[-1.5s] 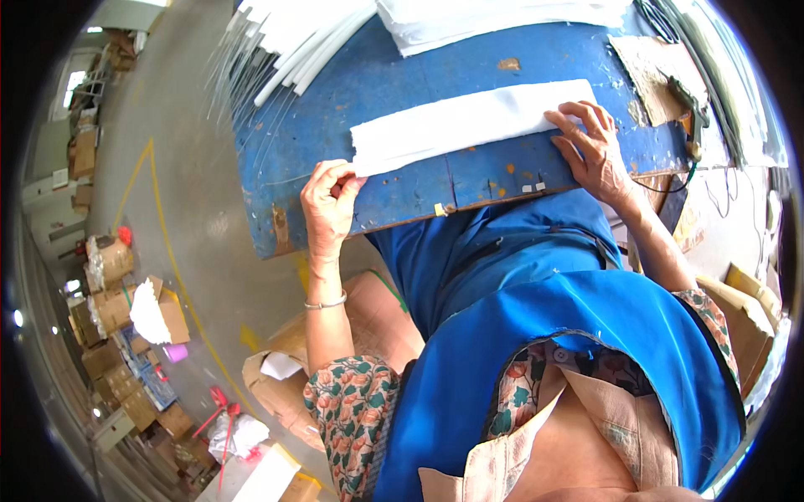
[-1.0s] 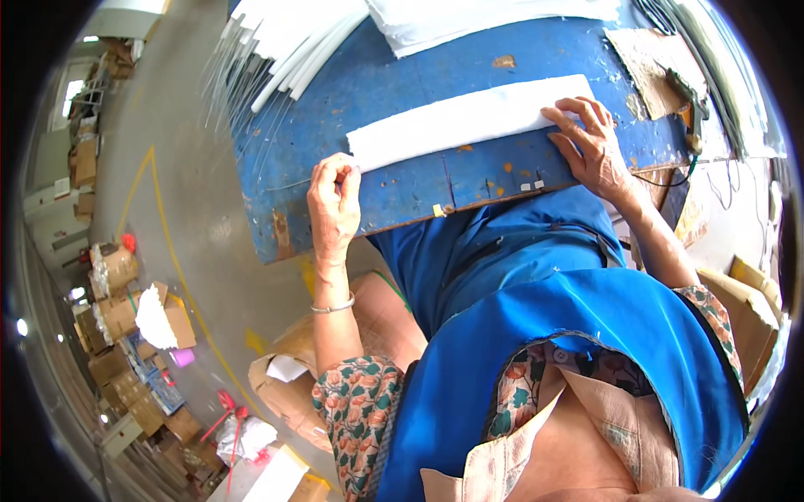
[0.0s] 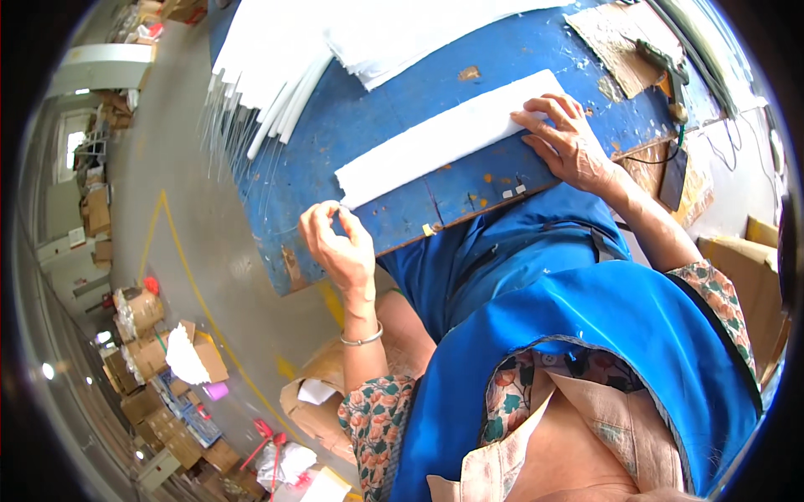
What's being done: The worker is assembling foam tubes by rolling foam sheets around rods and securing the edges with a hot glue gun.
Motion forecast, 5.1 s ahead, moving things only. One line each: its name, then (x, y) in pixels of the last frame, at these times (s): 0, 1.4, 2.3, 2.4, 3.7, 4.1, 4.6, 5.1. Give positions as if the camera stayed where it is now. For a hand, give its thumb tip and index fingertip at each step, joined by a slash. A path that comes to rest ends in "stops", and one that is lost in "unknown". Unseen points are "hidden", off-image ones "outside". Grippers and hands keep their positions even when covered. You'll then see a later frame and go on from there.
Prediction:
left hand: (342, 211)/(336, 203) (404, 208)/(359, 175) (380, 207)/(355, 186) (380, 208)/(354, 186) (473, 162)/(459, 134) (485, 150)/(480, 133) (499, 144)/(490, 125) (419, 178)/(416, 165)

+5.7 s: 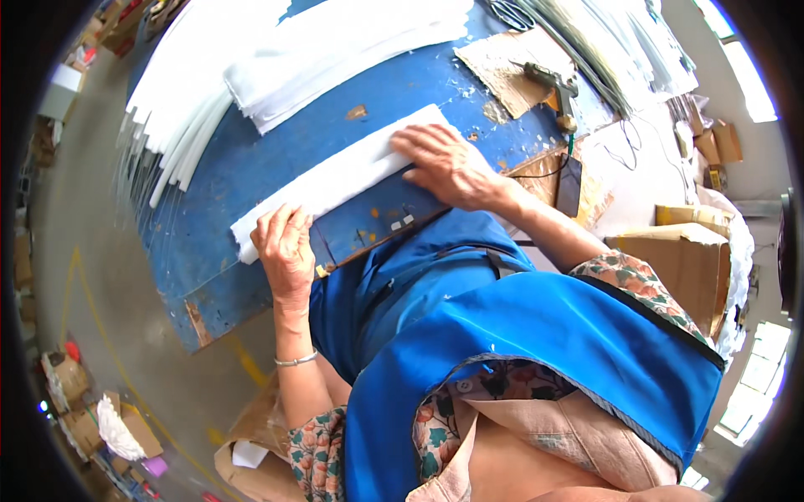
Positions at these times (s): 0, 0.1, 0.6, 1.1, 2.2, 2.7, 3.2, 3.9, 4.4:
white foam sheet wrapped around a rod: (342, 176) (341, 175) (332, 177) (327, 182) (334, 175) (358, 167) (344, 169) (363, 172) (362, 180)
left hand: (309, 218)/(304, 207) (309, 218)/(304, 207) (290, 225)/(277, 206) (277, 243)/(266, 220) (281, 240)/(275, 224) (276, 229)/(260, 205) (388, 133)/(382, 117) (411, 148)/(418, 137) (413, 154)/(418, 137)
right hand: (410, 177)/(397, 139) (441, 153)/(437, 116) (334, 255)/(306, 209) (333, 252)/(301, 207) (330, 242)/(305, 201) (449, 139)/(453, 128) (429, 144)/(433, 142) (439, 144)/(436, 146) (439, 143)/(437, 144)

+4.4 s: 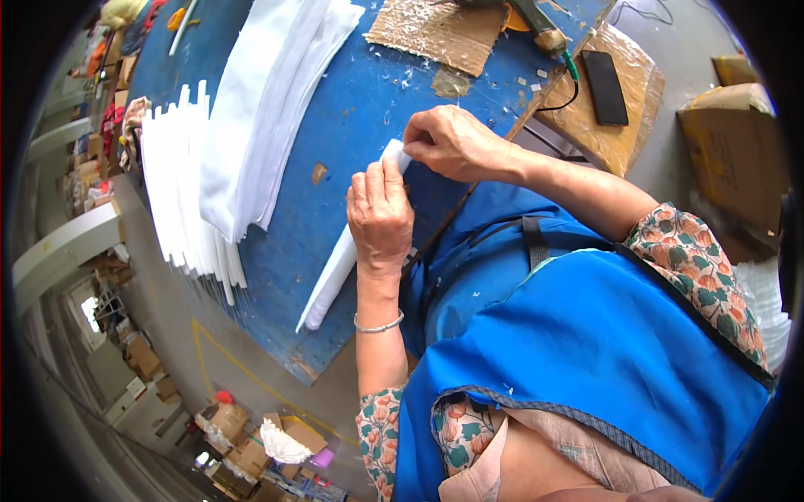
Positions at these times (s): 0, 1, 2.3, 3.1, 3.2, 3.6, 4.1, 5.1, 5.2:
white foam sheet wrapped around a rod: (357, 232) (357, 229) (378, 224) (395, 242) (394, 244) (395, 244) (394, 243) (386, 231) (385, 231)
left hand: (393, 174)/(387, 158) (390, 178)/(385, 156) (389, 213)/(377, 193) (399, 272)/(373, 224) (397, 270)/(372, 223) (386, 248)/(376, 219) (386, 235)/(375, 212) (382, 221)/(367, 202) (380, 221)/(366, 202)
right hand: (412, 148)/(414, 144) (406, 151)/(410, 149) (419, 208)/(417, 185) (436, 247)/(421, 229) (433, 247)/(410, 225) (426, 244)/(417, 233) (426, 235)/(414, 225) (426, 216)/(401, 209) (425, 213)/(401, 210)

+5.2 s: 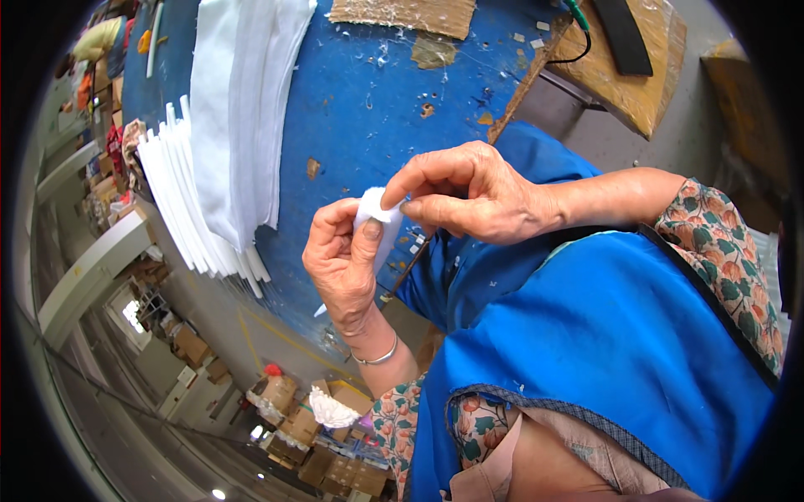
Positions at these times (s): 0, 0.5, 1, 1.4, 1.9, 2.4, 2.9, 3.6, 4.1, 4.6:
white foam sheet wrapped around a rod: (377, 233) (364, 230) (348, 217) (350, 208) (348, 217) stops
left hand: (373, 221)/(357, 201) (365, 201)/(353, 186) (364, 163)/(358, 157) (356, 197)/(340, 186) (343, 221)/(335, 211) (345, 225)/(336, 218) (356, 230)/(346, 221) (354, 218)/(346, 220) (342, 217)/(338, 218) (345, 224)/(340, 223)
right hand: (415, 213)/(391, 210) (394, 148)/(389, 136) (375, 161)/(383, 147) (383, 127)/(390, 119) (380, 111)/(391, 103) (385, 100)/(395, 90) (385, 100)/(396, 89) (380, 100)/(393, 90) (379, 101)/(392, 89) (386, 93)/(399, 84)

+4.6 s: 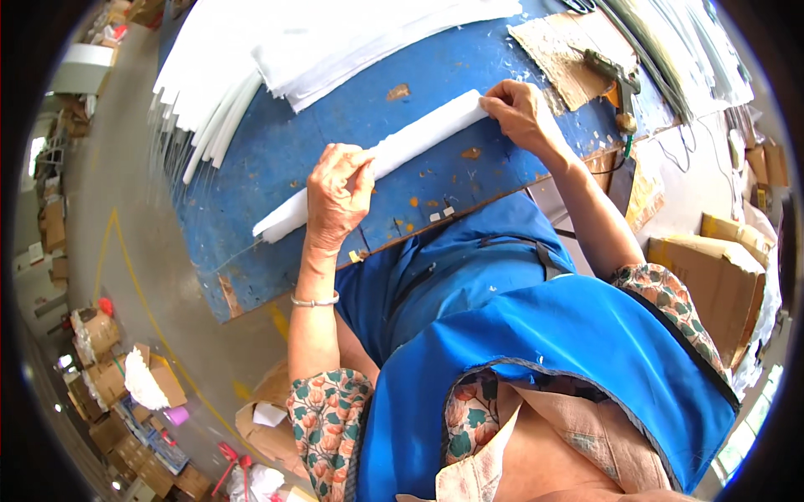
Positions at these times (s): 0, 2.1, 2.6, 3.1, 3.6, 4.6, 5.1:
white foam sheet wrapped around a rod: (372, 161) (377, 153) (374, 156) (378, 152) (355, 165) (357, 167) (366, 164)
hot glue gun: (617, 75) (616, 109) (431, 197) (612, 74) (606, 68) stops
left hand: (369, 162)/(369, 156) (367, 159)/(366, 155) (368, 156)/(366, 156) (357, 161)/(356, 161) (343, 171)/(341, 170) (346, 174)/(343, 172) (349, 173)/(349, 170)
right hand: (482, 100)/(486, 104) (578, 131)/(589, 118) (455, 210)/(461, 190) (602, 71)/(585, 84) (671, 70)/(668, 85) (680, 80)/(683, 87) (679, 78)/(679, 78)

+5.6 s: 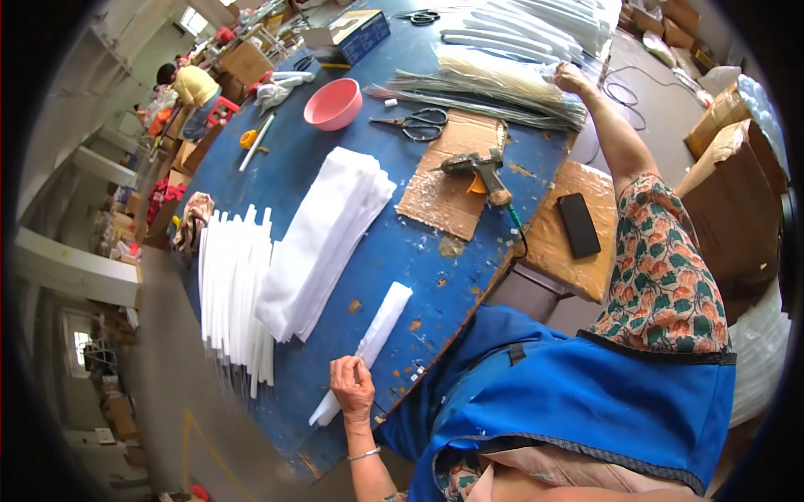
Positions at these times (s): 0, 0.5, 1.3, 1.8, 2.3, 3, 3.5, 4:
right hand: (549, 77)/(550, 80) (549, 76)/(550, 77) (581, 80)/(582, 82) (596, 94)/(603, 96) (589, 99)/(597, 99) (579, 101)/(580, 102) (634, 112)/(631, 111) (683, 45)/(675, 40)

